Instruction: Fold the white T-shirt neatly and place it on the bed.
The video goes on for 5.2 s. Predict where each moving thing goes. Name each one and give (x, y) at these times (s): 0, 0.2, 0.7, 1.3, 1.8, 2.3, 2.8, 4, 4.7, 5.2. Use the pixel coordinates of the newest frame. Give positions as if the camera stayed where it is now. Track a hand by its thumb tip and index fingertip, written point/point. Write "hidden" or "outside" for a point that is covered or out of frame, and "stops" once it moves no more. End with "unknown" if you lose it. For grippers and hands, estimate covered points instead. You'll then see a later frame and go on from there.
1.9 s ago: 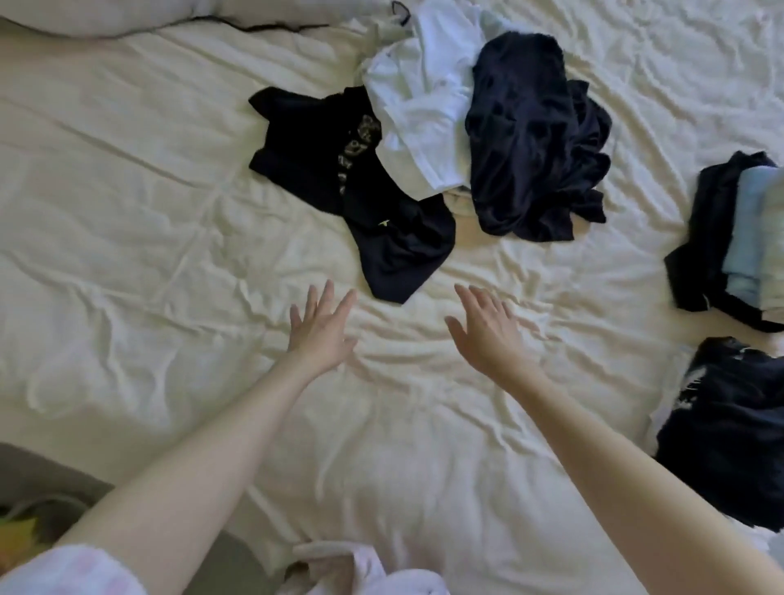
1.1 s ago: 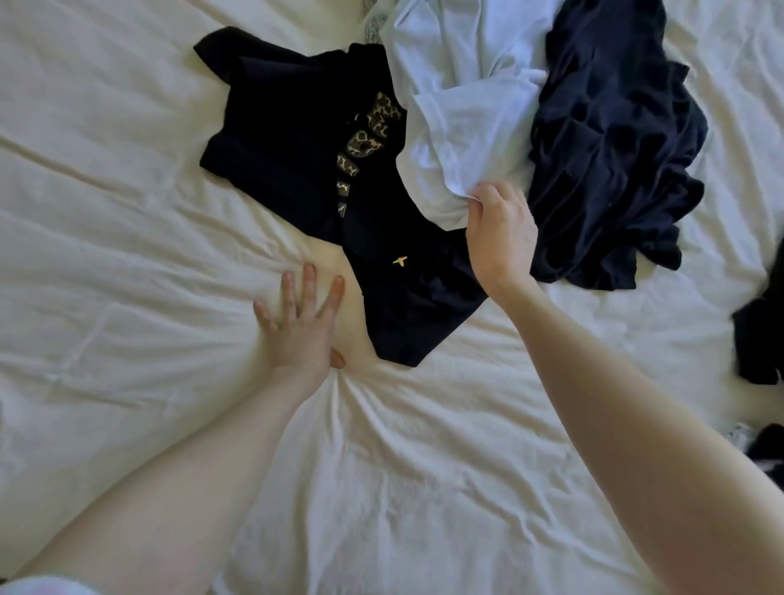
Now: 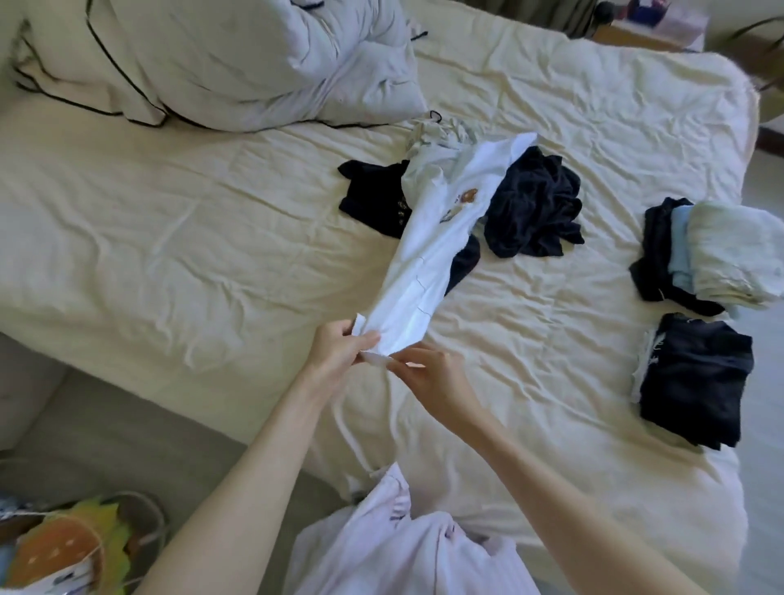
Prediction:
white T-shirt with bear print: (439, 233) (399, 302) (151, 436) (130, 328) (203, 315) (232, 315) (220, 313) outside outside outside
left hand: (377, 339)/(374, 336) (302, 385)/(293, 399) outside outside (166, 365)/(170, 353) (236, 337)/(235, 335) (232, 341)/(209, 353) outside outside outside
right hand: (389, 361)/(386, 358) (383, 361)/(387, 314) (148, 368)/(182, 376) (83, 194)/(98, 217) (200, 309)/(198, 298) (242, 311)/(238, 313) (242, 290)/(244, 294) outside outside outside

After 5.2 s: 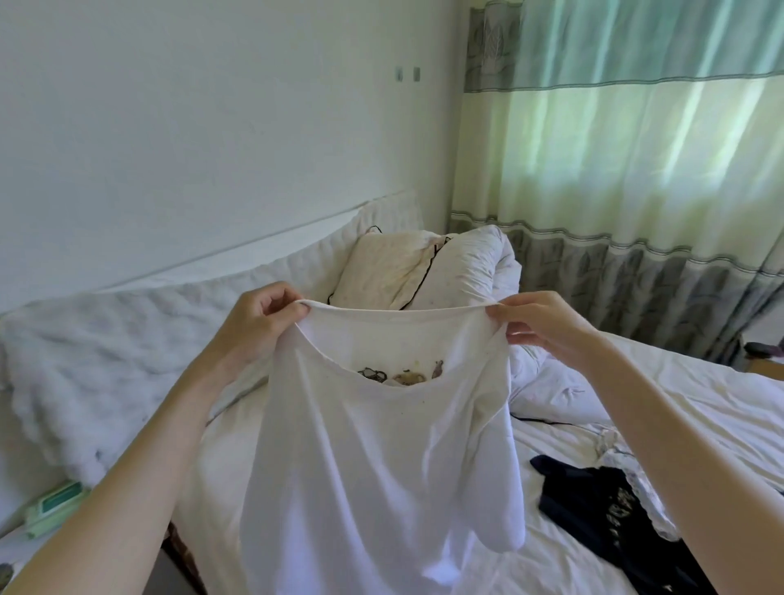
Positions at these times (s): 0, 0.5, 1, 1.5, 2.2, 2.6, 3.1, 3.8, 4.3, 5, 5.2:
white T-shirt with bear print: (382, 454) (388, 438) (408, 459) (444, 472) (434, 497) (429, 488) (437, 472) (456, 505) (446, 587) outside outside
left hand: (308, 305)/(305, 316) (282, 308)/(284, 320) (296, 315)/(284, 328) (452, 342)/(443, 343) (428, 349)/(421, 323) (379, 309)/(376, 323) (351, 328)/(346, 333) (351, 371)/(359, 363) (297, 447)/(286, 455) (264, 543)/(227, 534) (338, 467)/(312, 461)
right hand: (483, 311)/(482, 316) (477, 291)/(485, 300) (491, 324)/(500, 329) (436, 308)/(435, 308) (423, 324)/(424, 327) (466, 387)/(470, 395) (519, 319)/(516, 321) (544, 352)/(554, 355) (543, 423)/(549, 439) outside (622, 451)/(627, 452)

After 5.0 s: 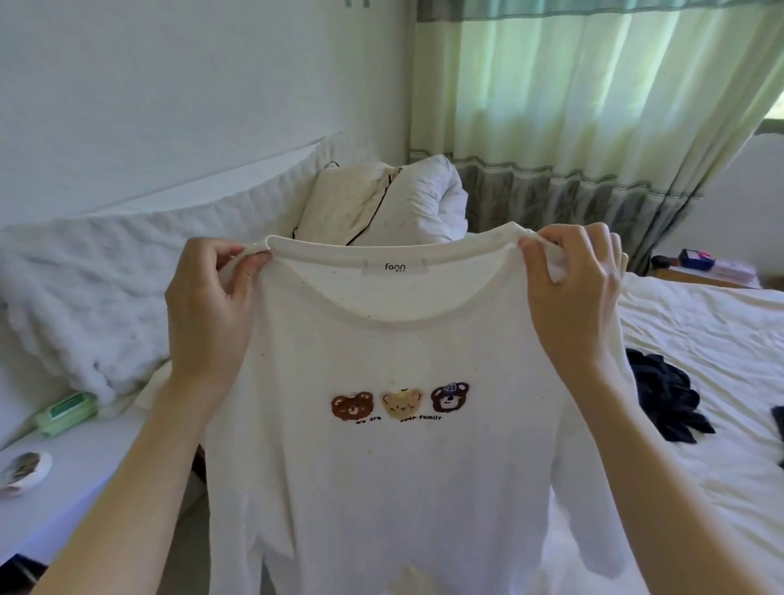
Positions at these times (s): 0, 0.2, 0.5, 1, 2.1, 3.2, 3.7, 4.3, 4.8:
white T-shirt with bear print: (404, 460) (403, 425) (392, 397) (382, 413) (367, 418) (355, 417) (373, 418) (378, 426) (381, 429)
left hand: (257, 248)/(237, 255) (301, 278)/(284, 279) (325, 303)/(314, 307) (334, 341)/(328, 337) (262, 376)/(253, 379) (242, 425)/(233, 419) (307, 373)/(305, 363) (371, 395)/(369, 381) (421, 407)/(412, 390)
right hand: (533, 234)/(538, 240) (480, 258)/(486, 262) (424, 291)/(429, 294) (405, 333)/(409, 331) (344, 406)/(348, 394) (345, 407)/(348, 391) (345, 408)/(348, 392) (405, 378)/(405, 374) (460, 379)/(465, 384)

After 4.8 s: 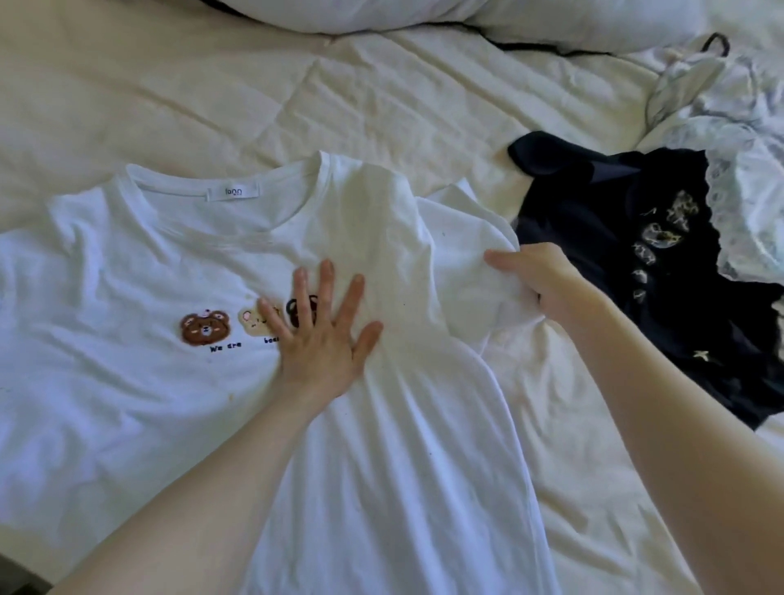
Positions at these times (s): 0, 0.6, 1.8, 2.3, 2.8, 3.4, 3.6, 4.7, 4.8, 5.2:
white T-shirt with bear print: (270, 405) (289, 396) (294, 394) (294, 390) (295, 388) (299, 388) (298, 393) (295, 402) (290, 405) (275, 417)
left hand: (375, 323)/(353, 275) (375, 320)/(350, 276) (375, 321)/(350, 275) (372, 322)/(349, 275) (373, 321)/(350, 275) (372, 323)/(349, 273) (373, 322)/(351, 273) (377, 324)/(352, 273) (373, 319)/(349, 270) (394, 586)/(387, 520)
right hand: (481, 251)/(490, 263) (564, 212)/(570, 243) (582, 190)/(586, 194) (608, 167)/(593, 193) (597, 217)/(584, 204) (599, 195)/(624, 202) (614, 181)/(622, 183) (605, 335)/(600, 346) (600, 363)/(591, 372) (524, 571)/(533, 566)

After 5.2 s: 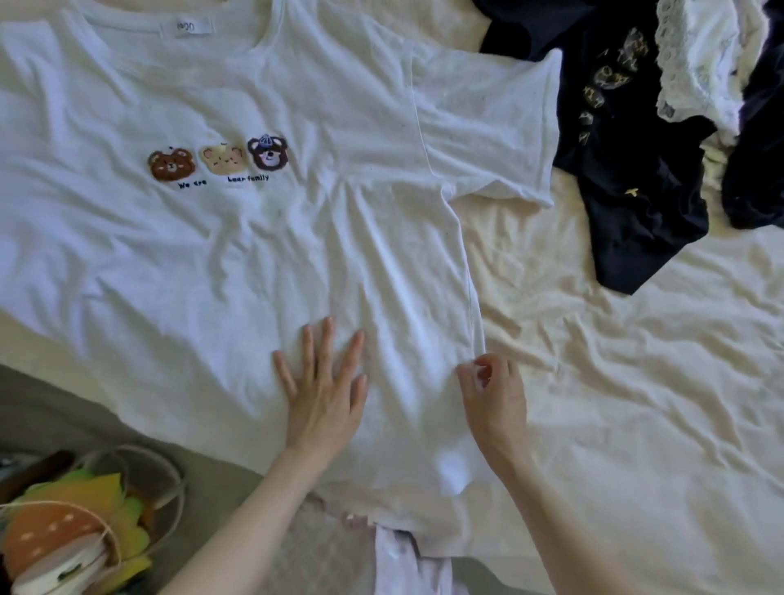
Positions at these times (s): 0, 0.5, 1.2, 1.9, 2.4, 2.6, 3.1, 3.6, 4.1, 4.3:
white T-shirt with bear print: (251, 245) (253, 265) (271, 292) (248, 298) (252, 307) (238, 310) (233, 318) (225, 323) stops
left hand: (362, 379)/(356, 339) (396, 438)/(392, 386) (406, 513)/(437, 466) (192, 437)/(161, 392) (158, 419)/(159, 418) (164, 461)/(163, 467) (140, 520)/(150, 506) (128, 548)/(132, 527) (89, 549)/(101, 548) (102, 559)/(107, 561)
right hand: (465, 366)/(474, 365) (513, 397)/(510, 402) (522, 443)/(527, 465) (282, 417)/(284, 362) (250, 431)/(245, 372) (250, 453)/(245, 395) (258, 460)/(255, 406) (252, 460)/(251, 406) (260, 459)/(247, 407) (262, 464)/(247, 411)

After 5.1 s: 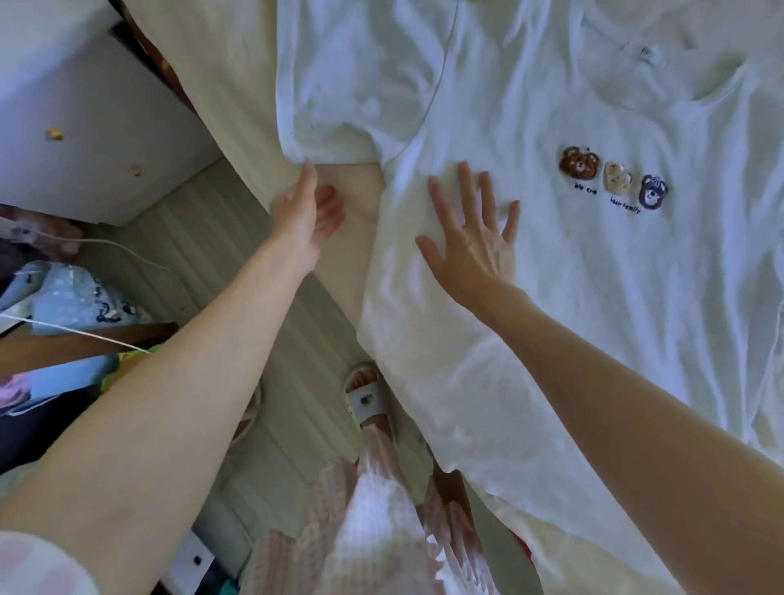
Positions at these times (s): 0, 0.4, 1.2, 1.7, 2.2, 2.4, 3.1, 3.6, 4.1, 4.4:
white T-shirt with bear print: (576, 282) (568, 248) (581, 256) (545, 228) (559, 209) (576, 239) (585, 260) (684, 270) (648, 263) (660, 258)
left hand: (314, 162)/(328, 179) (306, 107)/(304, 97) (427, 149)/(409, 140) (411, 155)/(410, 157) (396, 163)/(381, 137) (465, 217)/(467, 163) (643, 323)/(652, 264) (626, 282)/(629, 259) (692, 188)/(687, 155) (765, 135)/(749, 123)
right hand: (422, 234)/(437, 173) (405, 195)/(405, 152) (552, 53)/(591, 55) outside/(451, 4) (471, 65)/(481, 15) (505, 127)/(513, 82) outside outside (762, 313)/(742, 318) (769, 292)/(756, 296)

